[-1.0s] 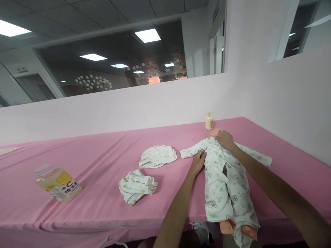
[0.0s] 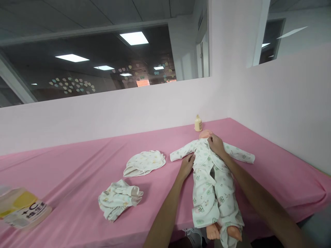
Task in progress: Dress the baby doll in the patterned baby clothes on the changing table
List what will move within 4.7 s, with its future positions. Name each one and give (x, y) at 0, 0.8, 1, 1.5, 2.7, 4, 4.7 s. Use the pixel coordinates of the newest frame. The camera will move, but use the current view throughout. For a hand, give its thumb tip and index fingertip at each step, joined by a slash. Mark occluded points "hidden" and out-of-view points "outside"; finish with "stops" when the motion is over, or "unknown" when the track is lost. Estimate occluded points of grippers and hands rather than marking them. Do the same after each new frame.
right hand: (210, 138)/(209, 141) (204, 144)/(208, 140) (208, 144)/(209, 142) (211, 145)/(213, 145) (211, 146)/(212, 147) (211, 144)/(213, 146) (212, 154)/(211, 154)

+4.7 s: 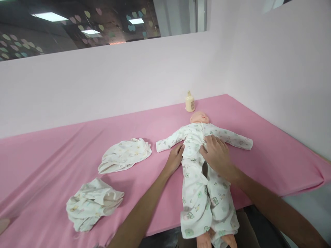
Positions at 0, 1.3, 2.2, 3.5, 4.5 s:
baby doll: (202, 155) (202, 155) (202, 155) (201, 146) (204, 147)
green-patterned baby top: (199, 140) (199, 140) (216, 135) (211, 133) (195, 142)
left hand: (186, 145)/(190, 146) (187, 147)/(191, 145) (191, 134)/(188, 131) (176, 137)/(174, 137) (168, 141)/(167, 144)
right hand: (206, 145)/(205, 145) (205, 144)/(206, 148) (253, 128)/(254, 129) (180, 138)/(177, 134) (183, 134)/(180, 127)

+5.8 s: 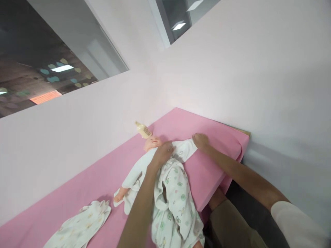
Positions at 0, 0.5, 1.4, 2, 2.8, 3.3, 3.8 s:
green-patterned baby top: (181, 149) (183, 145) (186, 148) (191, 147) (189, 153) (189, 155) (189, 155)
green-patterned baby pants: (175, 203) (175, 203) (175, 203) (175, 203) (175, 203) (175, 207) (179, 213)
left hand: (172, 149)/(171, 144) (175, 153)/(172, 146) (181, 150)/(182, 144) (183, 146)/(177, 144) (179, 147)/(176, 142) (141, 181)/(143, 181) (157, 229)/(143, 197)
right hand: (194, 136)/(196, 141) (206, 126)/(206, 131) (188, 139)/(193, 140) (199, 134)/(201, 136) (195, 139)/(196, 139) (167, 159)/(171, 162) (180, 197)/(179, 177)

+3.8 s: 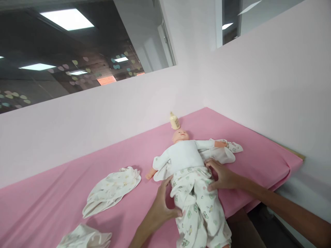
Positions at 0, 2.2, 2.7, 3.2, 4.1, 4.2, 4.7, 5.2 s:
green-patterned baby pants: (199, 205) (209, 237) outside outside hidden hidden hidden hidden
right hand: (208, 190)/(207, 172) outside/(211, 225) outside/(220, 240) outside unknown

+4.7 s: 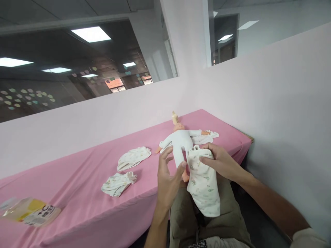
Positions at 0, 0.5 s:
green-patterned baby pants: (203, 180) (198, 199)
left hand: (189, 162)/(180, 149) (193, 186)/(190, 179)
right hand: (199, 158)/(198, 155) (208, 151)/(207, 147)

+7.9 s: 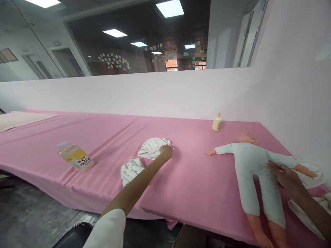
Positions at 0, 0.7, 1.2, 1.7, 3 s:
white baby top with faint yellow print: (154, 148) (203, 167) (203, 190) (200, 203) (188, 190)
left hand: (174, 154)/(172, 152) (198, 147)/(197, 147) (185, 160)/(183, 159) (152, 187)/(153, 179) (164, 149)/(161, 147)
right hand: (268, 162)/(269, 166) (202, 175)/(205, 161) (225, 174)/(225, 181) (257, 211)/(260, 194) (239, 153)/(254, 160)

